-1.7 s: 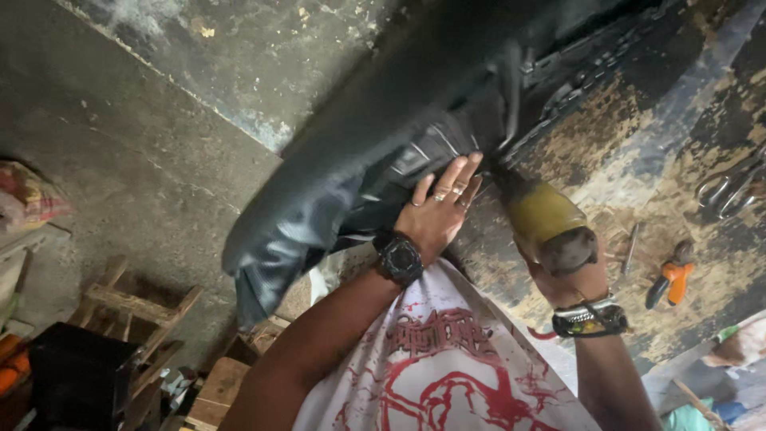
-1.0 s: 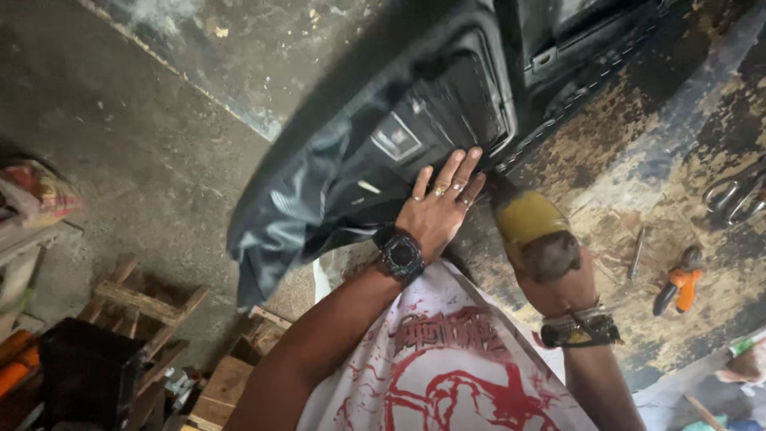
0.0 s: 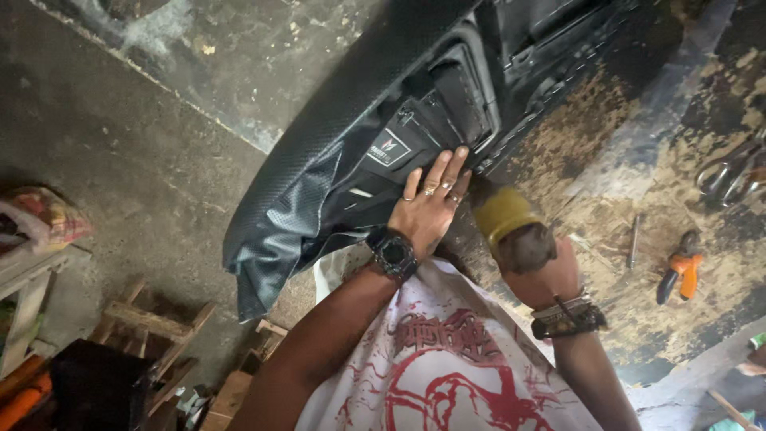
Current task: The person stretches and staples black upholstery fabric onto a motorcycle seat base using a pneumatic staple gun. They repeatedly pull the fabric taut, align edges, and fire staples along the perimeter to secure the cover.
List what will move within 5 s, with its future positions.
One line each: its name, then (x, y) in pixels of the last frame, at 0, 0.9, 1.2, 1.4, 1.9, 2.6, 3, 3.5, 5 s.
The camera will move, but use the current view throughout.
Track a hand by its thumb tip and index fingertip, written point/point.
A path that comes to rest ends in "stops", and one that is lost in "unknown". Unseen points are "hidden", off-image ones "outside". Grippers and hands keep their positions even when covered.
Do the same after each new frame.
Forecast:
black upholstered motorcycle seat: (425, 114) (421, 109) (398, 78) (388, 70) (385, 69) (357, 33) outside outside (412, 76)
yellow pneumatic staple gun: (509, 224) (508, 227) (535, 255) (559, 226) (548, 226) (535, 254) stops
left hand: (450, 202)/(468, 169) (452, 200)/(468, 164) (431, 204)/(460, 158) (437, 207)/(463, 148) (339, 193)/(340, 174) (371, 184)/(329, 125) (289, 170)/(211, 13) (254, 143)/(256, 68) (442, 201)/(459, 182)
right hand: (498, 251)/(505, 234) (487, 249)/(494, 228) (505, 257)/(520, 230) (535, 241)/(560, 230) (492, 239)/(523, 210) (365, 205)/(434, 119) (290, 109)/outside (182, 45)/outside (466, 172)/(471, 172)

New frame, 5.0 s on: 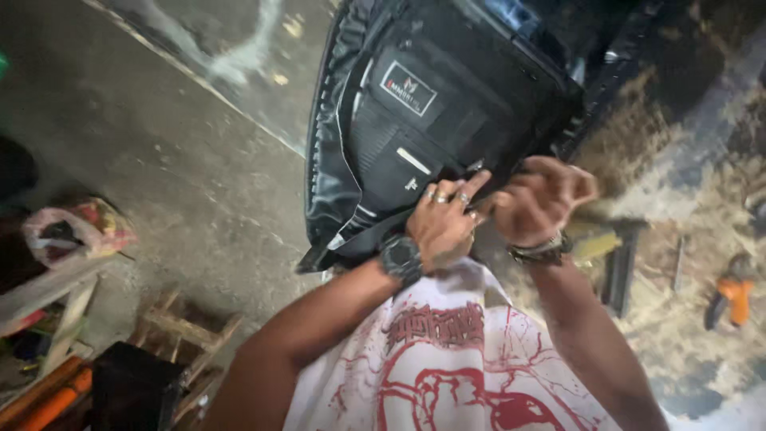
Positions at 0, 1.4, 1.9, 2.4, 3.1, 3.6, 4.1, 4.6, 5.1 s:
black upholstered motorcycle seat: (455, 102) (459, 130) (462, 127) (454, 125) (471, 135) (461, 128) (466, 135) (457, 113) (466, 125)
yellow pneumatic staple gun: (598, 254) (542, 252) (547, 256) (573, 257) (565, 228) (578, 260) (558, 241) (574, 258) (550, 256)
left hand: (480, 219)/(498, 201) (479, 224)/(478, 216) (481, 219)/(481, 208) (482, 219)/(484, 207) (483, 228)/(483, 210) (486, 218)/(486, 206) (487, 221)/(482, 211) (485, 216)/(480, 208) (486, 221)/(482, 214)
right hand: (508, 191)/(512, 191) (541, 301)/(533, 293) (552, 288)/(546, 274) (576, 284)/(561, 277) (566, 260)/(556, 251) (580, 293)/(574, 282) (561, 275)/(565, 263) (562, 289)/(565, 266) (556, 301)/(538, 285)

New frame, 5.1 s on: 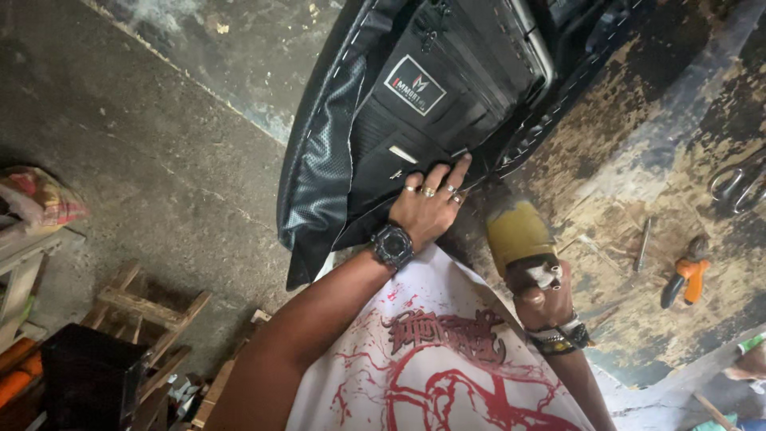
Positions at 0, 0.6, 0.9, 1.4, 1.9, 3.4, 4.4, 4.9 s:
black upholstered motorcycle seat: (440, 96) (461, 99) (441, 91) (435, 97) (443, 103) (446, 113) (442, 104) (438, 89)
yellow pneumatic staple gun: (521, 239) (515, 225) (513, 228) (504, 261) (504, 255) (490, 243) (480, 258) (489, 250)
left hand: (458, 201)/(454, 193) (420, 210)/(423, 172) (347, 60)/outside (351, 96)/(327, 8) (361, 106)/(334, 16) (374, 127)/(342, 33) (356, 94)/(332, 11) (340, 68)/outside
right hand: (524, 284)/(508, 266) (521, 259)/(506, 240) (514, 264)/(501, 247) (512, 308)/(498, 286) (511, 308)/(497, 285) (499, 286)/(513, 265) (487, 312)/(482, 277) (496, 293)/(488, 272)

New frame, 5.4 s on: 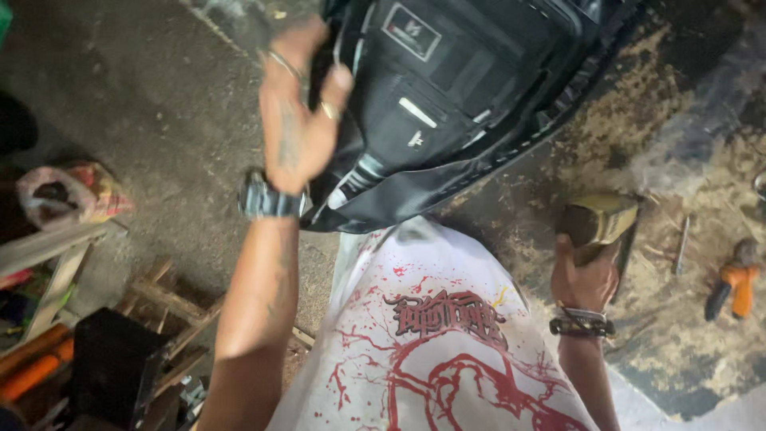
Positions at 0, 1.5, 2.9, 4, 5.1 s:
black upholstered motorcycle seat: (455, 66) (369, 27) outside (517, 53) (539, 99)
yellow pneumatic staple gun: (598, 223) hidden (578, 248) (578, 248) (559, 285)
left hand: (342, 79)/(320, 38) (334, 167)/(355, 125) (417, 88)/(423, 64) (494, 208)/(462, 184) (524, 195)/(530, 197)
right hand: (560, 240)/(608, 232) (382, 160)/(351, 32) (446, 265)/(405, 173) (498, 182)/(459, 182) (561, 324)/(565, 309)

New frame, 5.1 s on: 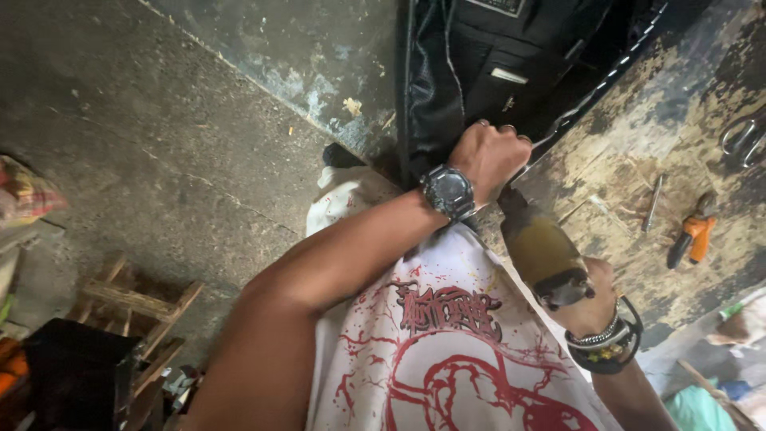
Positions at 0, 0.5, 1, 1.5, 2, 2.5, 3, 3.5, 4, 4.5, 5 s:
black upholstered motorcycle seat: (515, 54) (537, 58) (541, 57) (545, 64) (522, 53) (530, 55) stops
yellow pneumatic staple gun: (541, 249) (545, 231) (547, 254) (528, 245) (577, 272) (593, 233) (582, 207) (591, 234) (576, 216) (573, 245) (565, 233)
left hand: (502, 160)/(507, 161) (536, 165)/(538, 167) (529, 165)/(534, 168) (534, 175)/(534, 176) (520, 166)/(516, 161) (520, 157)/(515, 164) (525, 165)/(521, 168) (520, 158)/(520, 163) (532, 165)/(527, 169) (518, 159)/(521, 164) (527, 156)/(525, 160)
right hand: (540, 283)/(543, 269) (543, 269)/(543, 249) (524, 286)/(525, 264) (525, 283)/(532, 272) (562, 295)/(564, 278) (596, 256)/(580, 229) (570, 238)/(582, 217) (556, 252)/(565, 227) (561, 241)/(572, 221) (558, 276)/(570, 254) (555, 264)/(559, 241)

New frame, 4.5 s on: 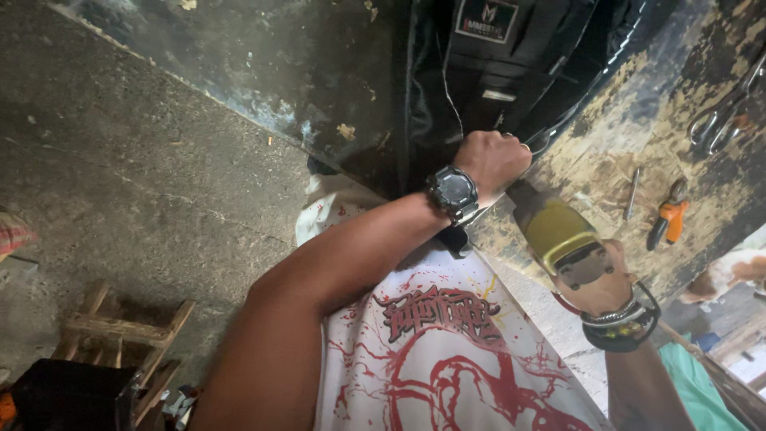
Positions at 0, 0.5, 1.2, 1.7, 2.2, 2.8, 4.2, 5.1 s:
black upholstered motorcycle seat: (512, 62) (513, 63) (511, 67) (491, 49) (451, 45) (397, 38) (367, 44) (397, 46)
yellow pneumatic staple gun: (559, 236) (550, 225) (533, 230) (574, 238) (549, 211) (546, 214) (546, 214) (567, 200)
thin metal pick tool: (631, 194) (631, 194) (631, 194) (631, 194) (631, 194) (631, 194) (633, 179) (621, 179)
left hand: (504, 162)/(507, 166) (512, 158)/(511, 162) (505, 166)/(509, 165) (500, 164)/(487, 145) unknown
right hand: (549, 268)/(558, 246) (545, 257)/(547, 235) (536, 260)/(538, 246) (547, 248)/(572, 227) (532, 204)/(551, 183) (479, 118)/(468, 117) (631, 186)/(627, 178) (533, 222)/(567, 192)

